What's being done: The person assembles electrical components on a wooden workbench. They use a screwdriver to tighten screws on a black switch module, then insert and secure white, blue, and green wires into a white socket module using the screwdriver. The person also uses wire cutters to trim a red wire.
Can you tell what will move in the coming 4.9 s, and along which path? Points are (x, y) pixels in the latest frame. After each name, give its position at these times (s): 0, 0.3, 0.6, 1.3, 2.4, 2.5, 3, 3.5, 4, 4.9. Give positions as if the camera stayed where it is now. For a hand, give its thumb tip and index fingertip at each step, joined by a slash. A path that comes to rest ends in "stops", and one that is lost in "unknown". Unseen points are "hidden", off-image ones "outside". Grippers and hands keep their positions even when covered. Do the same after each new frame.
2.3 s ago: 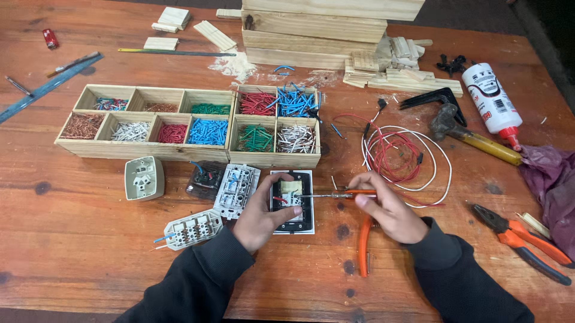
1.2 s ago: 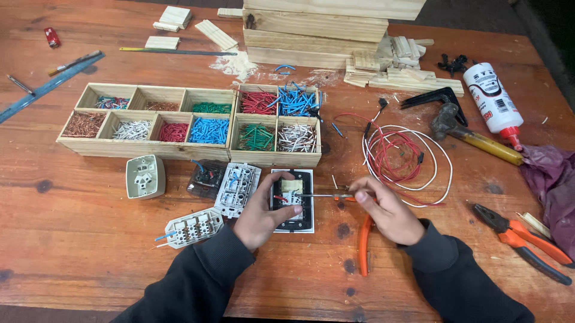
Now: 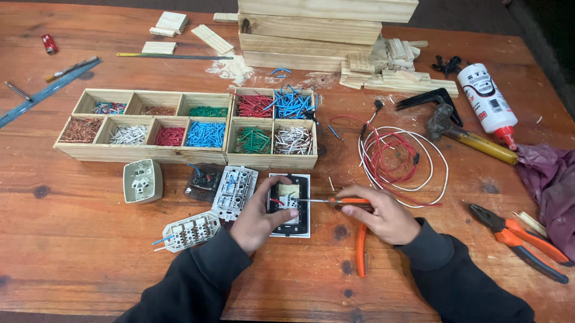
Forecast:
black switch module with white faceplate: (289, 205) (291, 208) (294, 211) (294, 212) (296, 215) (297, 215) (292, 208) stops
orange-handled screwdriver: (334, 201) (336, 205) (338, 207) (336, 210) (340, 214) (340, 213) (334, 207) (334, 205) (341, 207) (313, 230)
left hand: (297, 212)/(289, 182) (299, 214)/(292, 184) (303, 220)/(297, 185) (301, 219)/(295, 184) (304, 230)/(300, 193) (305, 226)/(300, 188) (301, 217)/(293, 184) (303, 217)/(293, 186) (300, 218)/(290, 181) (293, 211)/(284, 181)
right hand: (343, 206)/(333, 196) (347, 206)/(336, 207) (352, 197)/(360, 216) (341, 210)/(342, 220) (345, 204)/(350, 228) (346, 207)/(342, 220) (343, 209)/(336, 206) (344, 213)/(337, 203) (349, 210)/(347, 214) (320, 226)/(316, 211)

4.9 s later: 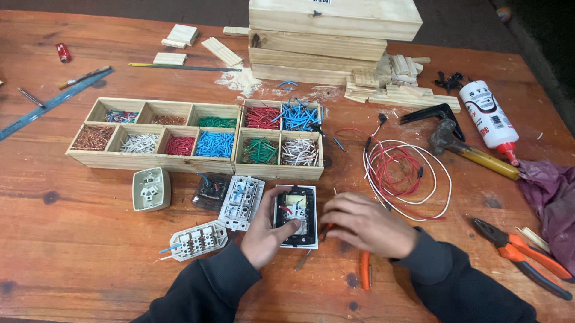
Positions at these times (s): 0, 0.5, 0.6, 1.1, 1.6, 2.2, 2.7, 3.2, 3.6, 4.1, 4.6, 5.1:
black switch module with white faceplate: (296, 216) (296, 215) (295, 215) (299, 214) (299, 215) (300, 216) (300, 217) (300, 217) (300, 217) (300, 216) (308, 226) (300, 222)
short blue wire piece: hidden hidden hidden hidden hidden hidden hidden hidden hidden (295, 124) (339, 197) (344, 223)
left hand: (299, 221)/(291, 191) (300, 220)/(291, 190) (300, 221)/(291, 191) (303, 221)/(295, 190) (303, 222)/(295, 191) (305, 223)/(296, 192) (305, 224)/(296, 192) (305, 224)/(297, 192) (305, 223)/(298, 192) (305, 223)/(297, 192) (311, 232)/(306, 201) (302, 228)/(298, 196)
right hand: (326, 237)/(322, 222) (301, 132)/(302, 130) (296, 127)/(301, 127) (293, 131)/(294, 129) (290, 116)/(291, 116) (291, 117)/(293, 118) (287, 122)/(286, 124) (307, 128)/(291, 125) (295, 124)/(285, 118) (293, 124)/(285, 119) (341, 205)/(335, 199) (344, 223)/(338, 224)

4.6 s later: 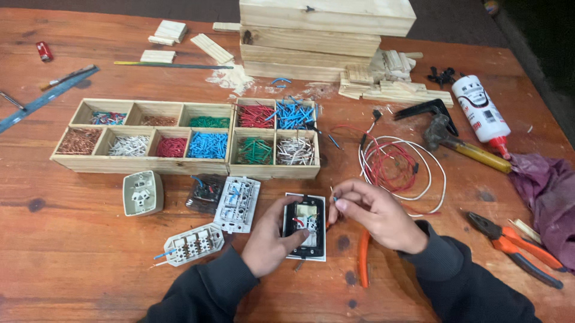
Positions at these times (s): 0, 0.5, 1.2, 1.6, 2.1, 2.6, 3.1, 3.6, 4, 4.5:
short blue wire piece: (335, 197) (341, 223) (335, 224) (331, 222) (322, 221) (317, 217) (314, 217) (311, 218) (309, 219) (316, 219)
left hand: (308, 233)/(302, 202) (299, 229)/(294, 196) (302, 231)/(296, 199) (298, 224)/(294, 192) (303, 225)/(304, 197) stops
right hand: (338, 205)/(331, 199) (341, 224)/(335, 224) (336, 223)/(333, 230) (344, 227)/(329, 221) (333, 220)/(321, 216) (331, 216)/(319, 213) (328, 218)/(316, 214) (329, 221)/(314, 218) (331, 223)/(314, 219) (333, 219)/(320, 219)

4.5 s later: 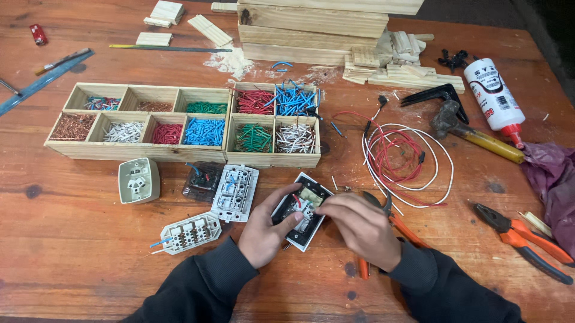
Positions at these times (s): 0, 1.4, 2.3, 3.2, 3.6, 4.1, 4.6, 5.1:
black switch module with white faceplate: (301, 212) (294, 199) (294, 199) (294, 199) (294, 199) (294, 199) (295, 200) (298, 203)
short blue wire piece: (314, 210) (318, 229) (323, 236) (321, 235) (319, 232) (320, 223) (319, 209) (320, 202)
left hand: (303, 214)/(302, 187) (313, 231)/(313, 232) (309, 237)/(313, 234) (316, 239)/(315, 236) (312, 233)/(308, 230) (310, 226)/(307, 224) (305, 226)/(271, 187) (295, 222)/(274, 176)
right hand: (332, 211)/(318, 210) (326, 233)/(319, 226) (329, 232)/(344, 249) (327, 232)/(327, 239) (324, 234)/(322, 232) (325, 228)/(321, 219) (325, 210)/(322, 208) (328, 201)/(321, 200)

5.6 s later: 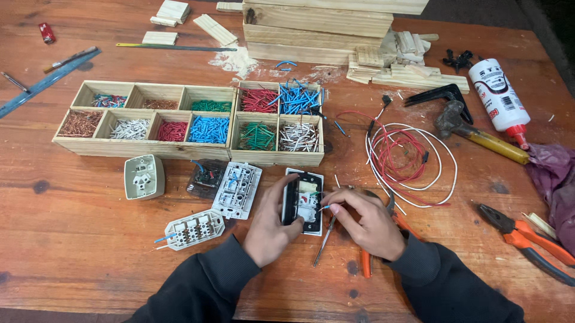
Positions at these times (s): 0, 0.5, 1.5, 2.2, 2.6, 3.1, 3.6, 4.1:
short blue wire piece: (325, 207) (323, 206) (315, 203) (314, 203) (316, 199) (319, 202) stops
left hand: (299, 222)/(295, 177) (303, 215)/(304, 191) (309, 217)/(308, 198) stops

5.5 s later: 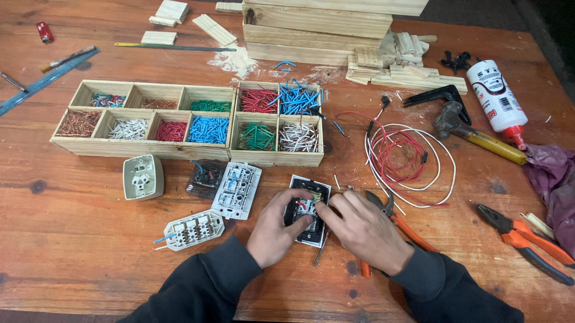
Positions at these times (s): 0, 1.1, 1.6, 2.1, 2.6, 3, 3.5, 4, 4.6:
right hand: (329, 217)/(319, 206) (334, 214)/(323, 205) (330, 216)/(320, 206) (329, 214)/(322, 205) (329, 214)/(323, 204) (327, 215)/(318, 204) (322, 213)/(316, 204) (324, 205)/(323, 201) (321, 202)/(319, 202)

